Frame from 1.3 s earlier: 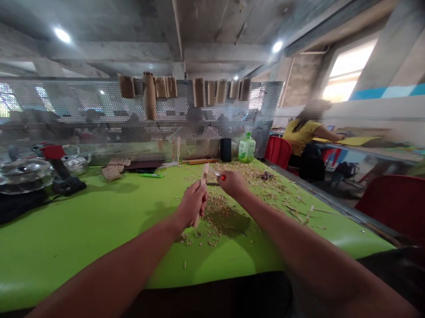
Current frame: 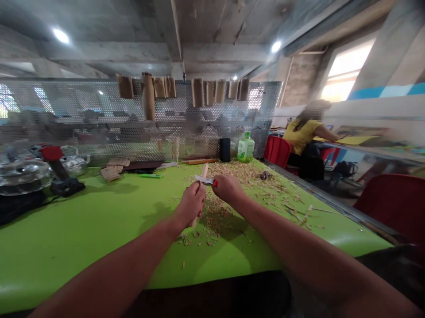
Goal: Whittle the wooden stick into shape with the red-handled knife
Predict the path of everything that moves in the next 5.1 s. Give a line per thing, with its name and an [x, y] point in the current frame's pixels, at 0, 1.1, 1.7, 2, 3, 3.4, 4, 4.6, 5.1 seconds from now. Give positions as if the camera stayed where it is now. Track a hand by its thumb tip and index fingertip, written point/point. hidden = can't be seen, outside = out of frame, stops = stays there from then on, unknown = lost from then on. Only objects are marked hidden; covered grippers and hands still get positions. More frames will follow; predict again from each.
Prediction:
pale wooden stick: [201, 194] [201, 198] [205, 195] [201, 196] [197, 190] [196, 192] [204, 199] [203, 183] [199, 183]
red-handled knife: [214, 183] [217, 180] [240, 166] [219, 178] [223, 172] [225, 169] [223, 173] [221, 176] [211, 185]
left hand: [208, 186]/[205, 193] [208, 189]/[207, 193] [213, 191]/[212, 197] [207, 187]/[207, 193] [203, 184]/[203, 181] [202, 185]/[204, 182] [213, 189]/[213, 195] [208, 188]/[205, 191] [204, 186]/[200, 191]
right hand: [214, 182]/[215, 185] [217, 182]/[218, 184] [238, 169]/[238, 172] [217, 180]/[218, 184] [221, 173]/[224, 171] [221, 170]/[221, 171] [213, 171]/[218, 179] [215, 177]/[217, 180] [213, 184]/[213, 187]

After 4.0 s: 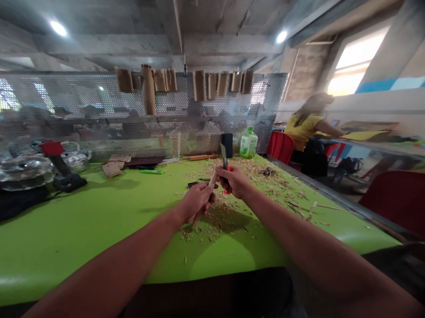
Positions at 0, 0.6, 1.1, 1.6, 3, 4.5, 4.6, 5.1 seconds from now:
pale wooden stick: [207, 195] [205, 180] [201, 180] [207, 189] [207, 189] [205, 193] [216, 189] [207, 185]
red-handled knife: [226, 170] [223, 173] [214, 181] [229, 167] [228, 165] [225, 168] [240, 164] [224, 172]
left hand: [215, 186]/[216, 192] [210, 185]/[207, 187] [207, 182]/[202, 187] [214, 190]/[213, 193] [214, 191]/[211, 195] [214, 189]/[214, 190] [217, 193]/[219, 191] [213, 188]/[215, 187]
right hand: [215, 167]/[221, 176] [218, 173]/[220, 177] [216, 181]/[215, 184] [234, 170]/[233, 173] [235, 172]/[234, 173] [227, 173]/[227, 173] [240, 169]/[238, 170] [225, 173]/[224, 175]

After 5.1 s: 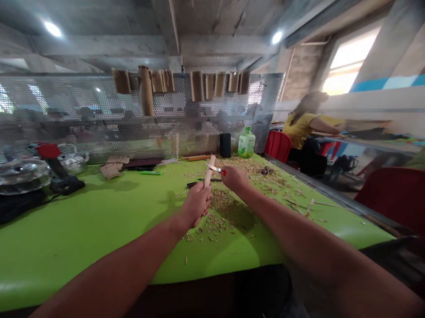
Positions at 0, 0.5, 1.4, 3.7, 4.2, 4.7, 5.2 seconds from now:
pale wooden stick: [206, 185] [209, 193] [201, 181] [214, 192] [201, 182] [202, 183] [204, 186]
red-handled knife: [222, 172] [231, 167] [212, 180] [232, 162] [218, 175] [215, 178] [218, 174]
left hand: [212, 188]/[214, 187] [215, 193]/[218, 194] [208, 183]/[204, 186] [221, 195]/[219, 198] [209, 184]/[205, 186] [209, 185]/[205, 187] [212, 189]/[212, 192]
right hand: [224, 173]/[223, 175] [233, 168]/[232, 169] [214, 180]/[213, 182] [238, 169]/[236, 172] [219, 176]/[219, 178] [216, 177]/[216, 180] [224, 172]/[223, 174]

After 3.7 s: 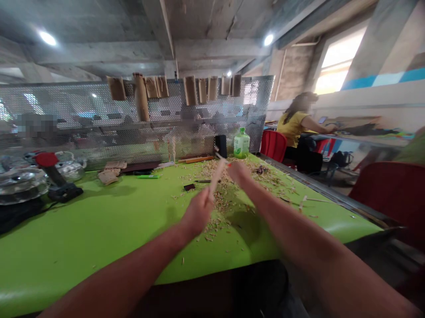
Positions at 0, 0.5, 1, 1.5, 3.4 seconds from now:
pale wooden stick: [211, 193] [198, 184] [199, 185] [201, 188] hidden
red-handled knife: [228, 163] [215, 177] [212, 179] [216, 176] [220, 166]
left hand: [217, 196]/[216, 199] [206, 186]/[202, 188] [206, 187]/[202, 189] [209, 191]/[209, 193] unknown
right hand: [234, 170]/[233, 173] [216, 178]/[216, 179] [213, 179]/[214, 182] [221, 173]/[220, 175] [229, 170]/[228, 172]

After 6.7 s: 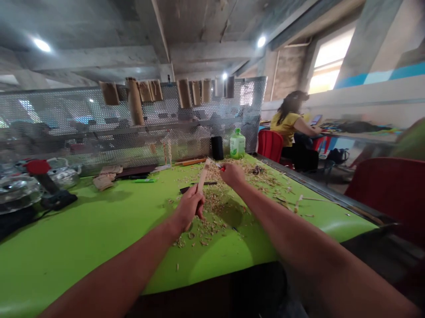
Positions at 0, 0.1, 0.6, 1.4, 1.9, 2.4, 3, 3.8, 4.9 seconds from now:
pale wooden stick: [199, 193] [199, 192] [197, 189] [198, 191] [200, 193] [209, 198] [195, 192] [195, 187] [196, 183]
red-handled knife: [221, 168] [214, 172] [209, 177] [211, 177] [215, 172] [233, 163] [209, 175] [231, 164] [213, 174]
left hand: [205, 193]/[205, 196] [206, 195]/[206, 195] [204, 190]/[203, 190] [201, 192]/[204, 190] [203, 194]/[205, 197] [211, 200]/[212, 196] [202, 190]/[200, 195] [201, 186]/[204, 186] [201, 187]/[202, 189]
right hand: [221, 170]/[219, 170] [215, 175]/[213, 175] [211, 177]/[211, 179] [212, 177]/[211, 179] [217, 172]/[216, 174] [235, 169]/[235, 170] [211, 176]/[211, 178] [228, 167]/[226, 167] [204, 175]/[209, 180]

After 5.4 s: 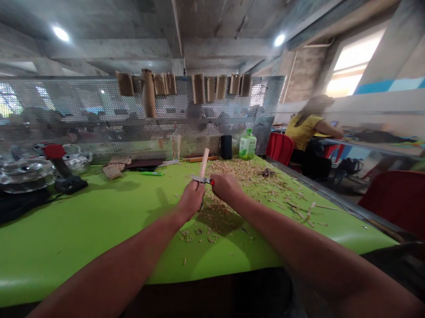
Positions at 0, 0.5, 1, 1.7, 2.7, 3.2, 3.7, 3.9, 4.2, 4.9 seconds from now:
pale wooden stick: [201, 181] [209, 188] [201, 181] [209, 186] [210, 180] [212, 186] [204, 183] [200, 181] [201, 182] [203, 184]
red-handled knife: [211, 181] [231, 161] [212, 179] [243, 163] [239, 164] [236, 165] [218, 177] [211, 182] [214, 180] [215, 181]
left hand: [207, 183]/[204, 188] [211, 189]/[210, 194] [206, 183]/[205, 189] [212, 189]/[211, 195] [212, 189]/[213, 191] [217, 191]/[219, 189] [211, 187]/[209, 184] [208, 185]/[203, 186] [208, 187]/[206, 187] [210, 189]/[207, 189]
right hand: [215, 181]/[213, 184] [232, 168]/[230, 169] [214, 181]/[213, 184] [240, 166]/[238, 166] unknown

